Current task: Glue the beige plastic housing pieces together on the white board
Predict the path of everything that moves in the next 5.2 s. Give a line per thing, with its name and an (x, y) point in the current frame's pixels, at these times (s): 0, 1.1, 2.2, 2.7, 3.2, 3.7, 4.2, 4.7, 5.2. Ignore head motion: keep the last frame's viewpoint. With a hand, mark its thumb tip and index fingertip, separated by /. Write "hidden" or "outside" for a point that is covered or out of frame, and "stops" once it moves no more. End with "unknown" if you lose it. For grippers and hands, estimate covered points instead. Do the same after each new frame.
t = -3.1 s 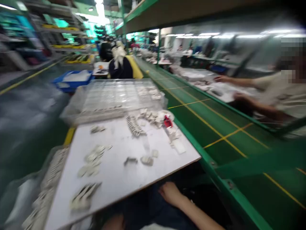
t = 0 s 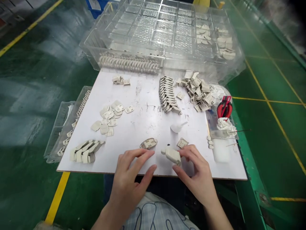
beige plastic housing body: (173, 155) (159, 188) (155, 173) (153, 175) (151, 174) (152, 178) (152, 174) (159, 167) (161, 166)
square beige plastic bracket: (182, 144) (182, 144) (172, 168) (168, 169) (167, 168) (169, 170) (168, 169) (172, 163) (172, 162)
thin metal applicator rod: (232, 144) (232, 144) (232, 144) (232, 144) (232, 144) (232, 144) (232, 144) (238, 132) hidden
left hand: (151, 163)/(153, 152) (152, 211)/(156, 167) (148, 169)/(162, 165) (147, 168)/(161, 167) (145, 167)/(161, 168) (144, 171)/(160, 171) (144, 167)/(160, 168) (155, 160)/(167, 160) (154, 161)/(165, 160)
right hand: (173, 162)/(174, 156) (166, 194)/(167, 181) (174, 173)/(170, 159) (169, 175)/(165, 158) (168, 174)/(168, 160) (169, 176)/(171, 161) (169, 174)/(169, 161) (241, 128)/(251, 131) unknown

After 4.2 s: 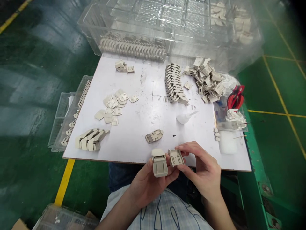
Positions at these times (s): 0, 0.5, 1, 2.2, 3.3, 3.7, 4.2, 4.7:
beige plastic housing body: (160, 163) (167, 157) (168, 156) (169, 157) (168, 166) (167, 158) (166, 158) (170, 153)
square beige plastic bracket: (176, 158) (182, 152) (179, 152) (185, 151) (198, 158) (183, 162) (179, 162) (182, 161)
thin metal applicator rod: (240, 137) (249, 123) hidden (277, 134) (241, 138) stops
left hand: (152, 155)/(168, 157) (162, 149)/(175, 149) (161, 150)/(172, 149) (163, 150)/(172, 147) (171, 176)/(177, 162) (173, 166)/(172, 153) (174, 166)/(173, 154) (177, 160)/(172, 146)
right hand: (177, 163)/(178, 150) (255, 118)/(265, 122) unknown

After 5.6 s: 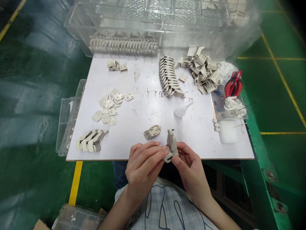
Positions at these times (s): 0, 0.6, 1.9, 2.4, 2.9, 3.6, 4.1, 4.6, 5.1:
beige plastic housing body: (172, 141) (173, 152) (199, 171) (176, 163) (116, 140) (109, 140) (106, 141) stops
square beige plastic bracket: (170, 157) (171, 168) (179, 160) (161, 158) (105, 150) (99, 150) (96, 150) stops
open beige plastic housing shell: (153, 132) (153, 132) (153, 132) (153, 132) (153, 132) (153, 132) (151, 135) (147, 173) (144, 158)
left hand: (162, 156)/(172, 153) (167, 162)/(173, 166) (170, 161)/(175, 148) (157, 161)/(156, 159) (94, 159)/(49, 151) (105, 145)/(70, 135) (102, 148)/(64, 136) (134, 170)/(157, 168) (142, 149)/(151, 153)
right hand: (171, 158)/(170, 147) (172, 167)/(172, 157) (179, 166)/(181, 148) (178, 173)/(175, 157) (112, 141)/(106, 143) (131, 131)/(125, 126) (155, 140)/(147, 129) (153, 169)/(132, 167) (169, 153)/(166, 146)

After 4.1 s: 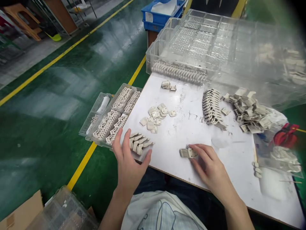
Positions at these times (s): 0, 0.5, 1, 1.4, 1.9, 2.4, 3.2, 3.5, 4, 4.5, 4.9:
open beige plastic housing shell: (188, 153) (190, 191) (187, 174) (193, 170) (192, 162) (192, 160) stops
translucent glue bottle: (220, 141) (220, 141) (220, 141) (220, 141) (247, 150) (236, 153) (230, 154) (229, 154) (233, 155) (234, 158) (229, 159)
left hand: (148, 150)/(132, 131) (190, 183)/(200, 189) (194, 165)/(193, 171) (193, 167)/(200, 166) (191, 155)/(197, 159) (189, 152)/(198, 158) stops
right hand: (193, 159)/(189, 146) (195, 188)/(180, 179) (216, 179)/(215, 172) (212, 172)/(209, 168) (249, 151)/(241, 147) (237, 144)/(233, 160) (228, 142)/(228, 160) (228, 142)/(228, 160) (231, 144)/(232, 162) (231, 146)/(233, 165) (227, 148)/(232, 167)

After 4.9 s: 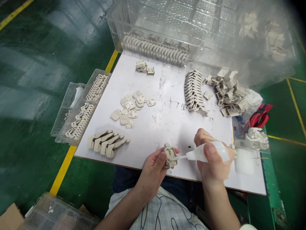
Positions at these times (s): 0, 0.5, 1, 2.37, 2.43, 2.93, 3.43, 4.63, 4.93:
open beige plastic housing shell: (170, 156) (170, 156) (166, 161) (133, 194) (141, 197) (169, 169) (172, 162) (171, 162) (169, 161)
translucent glue bottle: (208, 153) (212, 151) (183, 120) (173, 114) stops
thin metal applicator rod: (260, 158) (260, 158) (260, 158) (260, 158) (260, 158) (275, 156) (266, 157) (268, 162) outside
flat beige plastic cover plate: (124, 120) (124, 120) (124, 120) (152, 176) (158, 180) (181, 163) (184, 157) (183, 156) (180, 155)
left hand: (165, 149)/(177, 153) (165, 149)/(177, 154) (162, 158)/(174, 152) (117, 204)/(144, 187) (128, 211)/(151, 194) (162, 163)/(173, 160) (166, 156)/(178, 153) (162, 156)/(174, 152) (161, 154)/(174, 152)
right hand: (206, 143)/(211, 162) (210, 141)/(213, 160) (177, 123)/(178, 125) (150, 168)/(146, 172) (157, 173)/(152, 175) (286, 136)/(281, 142) outside/(293, 164) outside/(293, 169) outside

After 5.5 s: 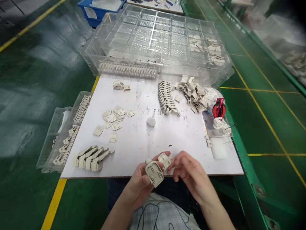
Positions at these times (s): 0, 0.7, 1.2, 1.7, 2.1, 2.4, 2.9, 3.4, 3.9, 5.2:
open beige plastic housing shell: (154, 173) (149, 163) (153, 160) (157, 159) (161, 158) (162, 160) (162, 159) (165, 163) stops
flat beige plastic cover plate: (164, 160) (168, 163) (157, 162) (161, 161) (162, 162) (163, 163) (163, 162) (165, 166) stops
left hand: (146, 175)/(164, 166) (149, 169)/(155, 155) (157, 165)/(155, 159) (157, 163)/(159, 163) (160, 164)/(165, 167) (159, 164)/(164, 168) (160, 164)/(165, 168) (162, 167)/(166, 174) (160, 164)/(165, 177) (163, 166)/(169, 173)
right hand: (185, 157)/(179, 167) (171, 170)/(163, 158) (157, 168)/(157, 157) (160, 166)/(162, 157) (164, 164)/(164, 164) (164, 164)/(166, 167) (164, 163)/(165, 165) (167, 168)/(168, 171) (167, 170)/(167, 173) (169, 166)/(169, 166)

